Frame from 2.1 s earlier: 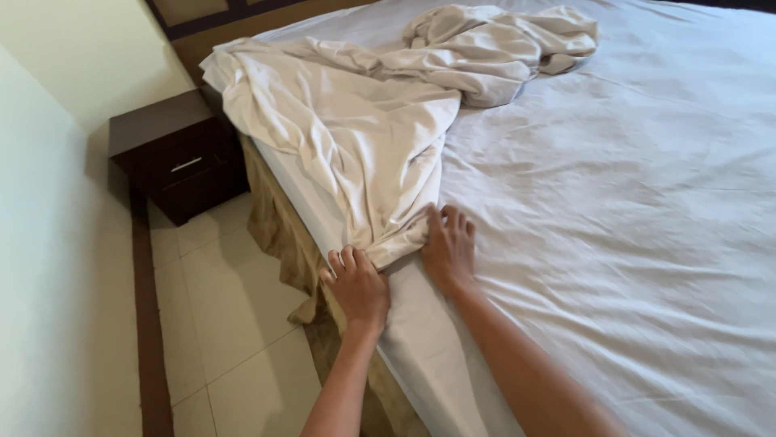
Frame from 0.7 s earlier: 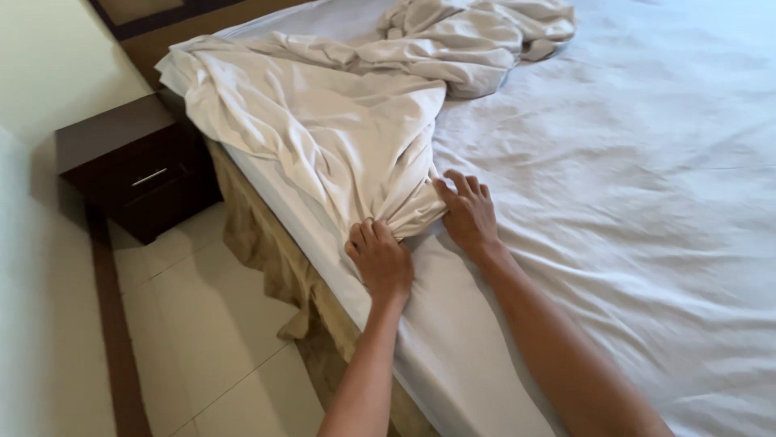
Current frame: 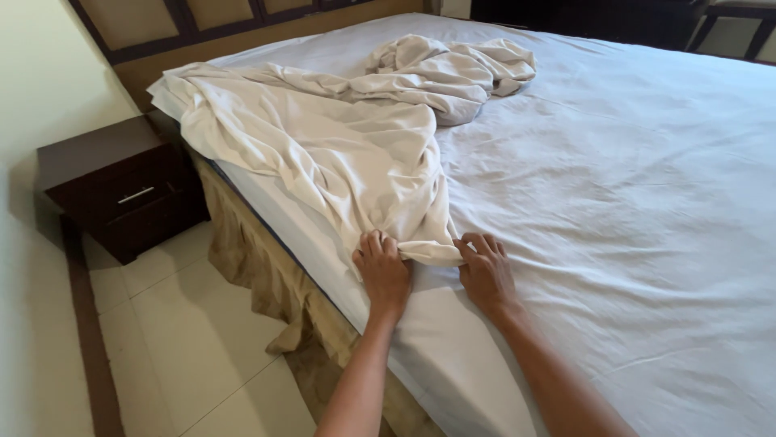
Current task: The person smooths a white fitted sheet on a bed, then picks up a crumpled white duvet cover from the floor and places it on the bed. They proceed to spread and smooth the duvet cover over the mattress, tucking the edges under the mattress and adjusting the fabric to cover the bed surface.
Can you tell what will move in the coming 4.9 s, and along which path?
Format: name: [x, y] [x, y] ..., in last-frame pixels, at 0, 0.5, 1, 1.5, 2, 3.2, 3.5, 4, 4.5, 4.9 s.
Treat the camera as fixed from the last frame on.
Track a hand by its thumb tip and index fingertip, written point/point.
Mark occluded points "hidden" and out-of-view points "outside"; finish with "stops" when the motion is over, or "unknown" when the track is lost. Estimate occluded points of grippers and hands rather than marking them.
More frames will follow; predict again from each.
left hand: [399, 251]/[393, 243] [389, 290]/[386, 272] [380, 335]/[384, 310] [411, 323]/[422, 292] [430, 275]/[415, 262] [420, 277]/[419, 272] [430, 282]/[428, 275] [445, 287]/[442, 283] [405, 256]/[399, 250] [405, 253]/[398, 249]
right hand: [464, 260]/[455, 237] [458, 283]/[449, 266] [467, 334]/[464, 327] [430, 354]/[434, 348] [447, 290]/[441, 265] [440, 226]/[439, 208] [471, 236]/[466, 223] [511, 269]/[500, 248] [479, 231]/[475, 209] [486, 234]/[474, 223]

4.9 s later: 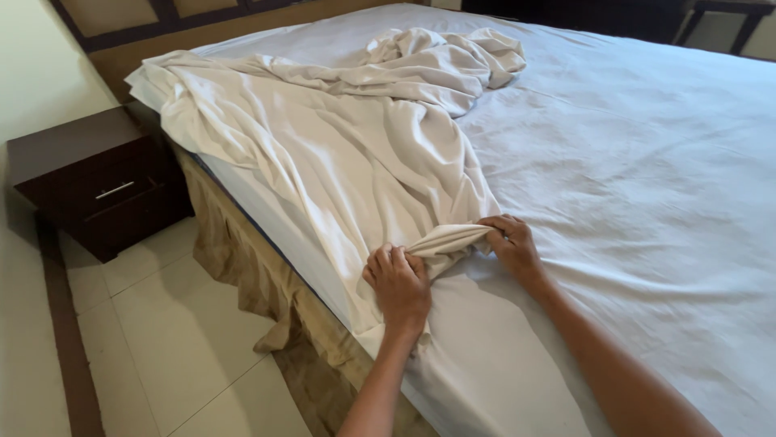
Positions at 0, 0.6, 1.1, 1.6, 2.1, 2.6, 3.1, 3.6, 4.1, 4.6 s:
crumpled off-white duvet cover: [356, 131] [353, 139] [335, 130] [333, 140] [351, 148] [448, 164] [556, 184] [605, 199] [591, 160] [561, 183]
left hand: [412, 254]/[405, 249] [455, 270]/[442, 258] [505, 280]/[491, 268] [462, 291]/[459, 283] [449, 304]/[446, 292] [488, 332]/[487, 322] [559, 386]/[557, 379] outside/[576, 423] [566, 424]/[531, 335] [581, 346]/[567, 338]
right hand: [492, 233]/[481, 223] [513, 276]/[509, 243] [510, 255]/[511, 217] [499, 272]/[504, 243] [479, 290]/[467, 264] [559, 305]/[540, 284] [614, 319]/[603, 298] [623, 300]/[620, 290] [607, 275]/[593, 258] [607, 306]/[594, 291]

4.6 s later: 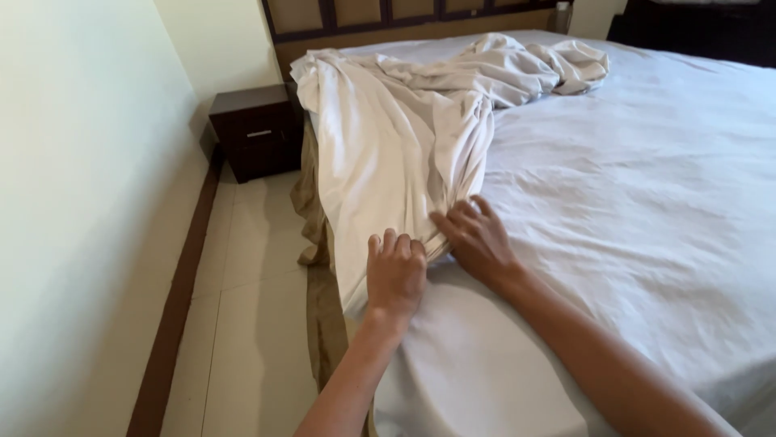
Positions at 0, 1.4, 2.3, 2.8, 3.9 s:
crumpled off-white duvet cover: [415, 124] [378, 136] [390, 133] [377, 147] [394, 153]
left hand: [416, 254]/[414, 250] [391, 264]/[380, 221] [396, 264]/[396, 234] [429, 282]/[428, 265] [453, 263]/[444, 249]
right hand: [448, 234]/[434, 214] [461, 220]/[447, 183] [467, 207]/[452, 193] [488, 257]/[507, 266] [492, 262]/[505, 209]

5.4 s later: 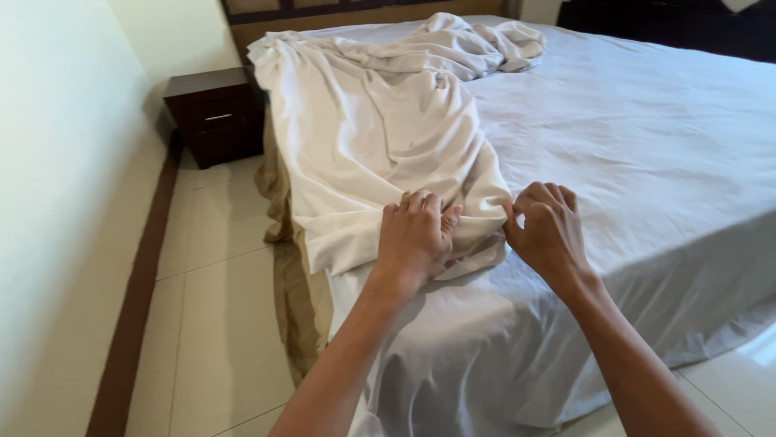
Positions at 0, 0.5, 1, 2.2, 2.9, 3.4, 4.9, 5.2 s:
crumpled off-white duvet cover: [394, 112] [400, 111] [396, 112] [379, 118] [337, 121] [305, 138] [282, 157] [278, 162]
left hand: [458, 211]/[441, 210] [445, 235]/[417, 211] [416, 233]/[412, 231] [345, 275]/[345, 255] [342, 295]/[296, 260] [305, 305]/[303, 305] [303, 387]/[311, 357] [277, 419]/[278, 372]
right hand: [504, 208]/[513, 213] [483, 241]/[457, 212] [481, 241]/[469, 221] [386, 295]/[383, 242] [377, 277]/[373, 261] [387, 324]/[382, 316] [362, 367]/[349, 350] [320, 394]/[305, 373]

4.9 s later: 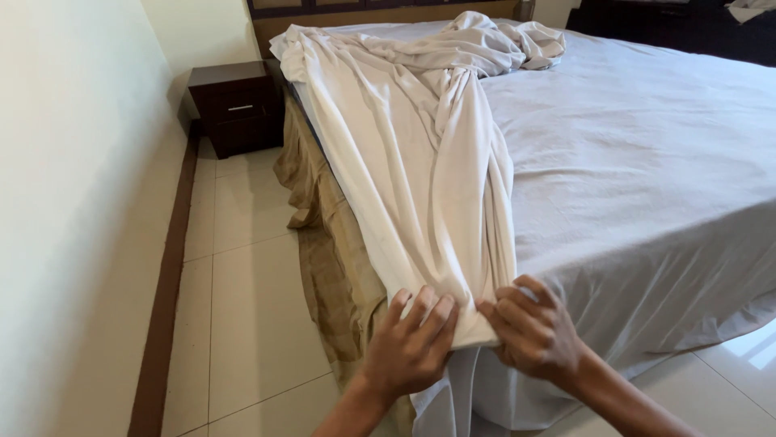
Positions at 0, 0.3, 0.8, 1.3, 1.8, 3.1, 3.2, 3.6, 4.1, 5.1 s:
crumpled off-white duvet cover: [418, 121] [421, 124] [419, 119] [428, 118] [432, 115] [399, 126] [398, 124] [395, 112] [416, 114] [513, 119]
left hand: [445, 330]/[450, 304] [422, 359]/[423, 317] [469, 318]/[456, 266] [516, 271]/[476, 238] [483, 251]/[475, 250] [512, 298]/[487, 280] [502, 292]/[490, 279] [521, 301]/[521, 292] [566, 261]/[525, 242] [578, 249]/[539, 224]
right hand: [489, 315]/[479, 299] [460, 337]/[450, 317] [489, 335]/[463, 271] [507, 244]/[498, 201] [491, 203]/[473, 174] [526, 250]/[507, 201] [515, 243]/[490, 206] [545, 239]/[528, 225] [557, 250]/[530, 199] [555, 223]/[548, 188]

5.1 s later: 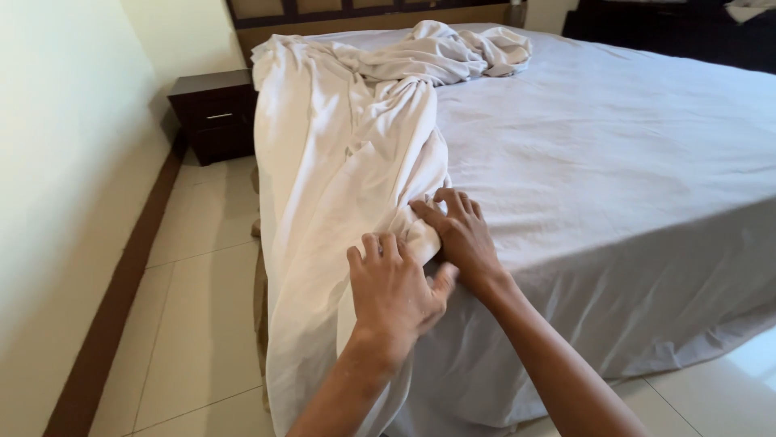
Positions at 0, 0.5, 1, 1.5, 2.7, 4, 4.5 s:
crumpled off-white duvet cover: [366, 131] [418, 133] [439, 127] [417, 130] [426, 136] [428, 136] [418, 135]
left hand: [431, 266]/[395, 239] [463, 266]/[462, 257] [429, 229]/[433, 193] [406, 258]/[402, 240] [536, 267]/[519, 250] [548, 259]/[512, 245] [529, 259]/[515, 241]
right hand: [429, 237]/[417, 201] [521, 218]/[489, 208] [504, 200]/[506, 163] [433, 271]/[427, 197] [584, 194]/[584, 184] [547, 247]/[533, 193] [557, 269]/[539, 206]

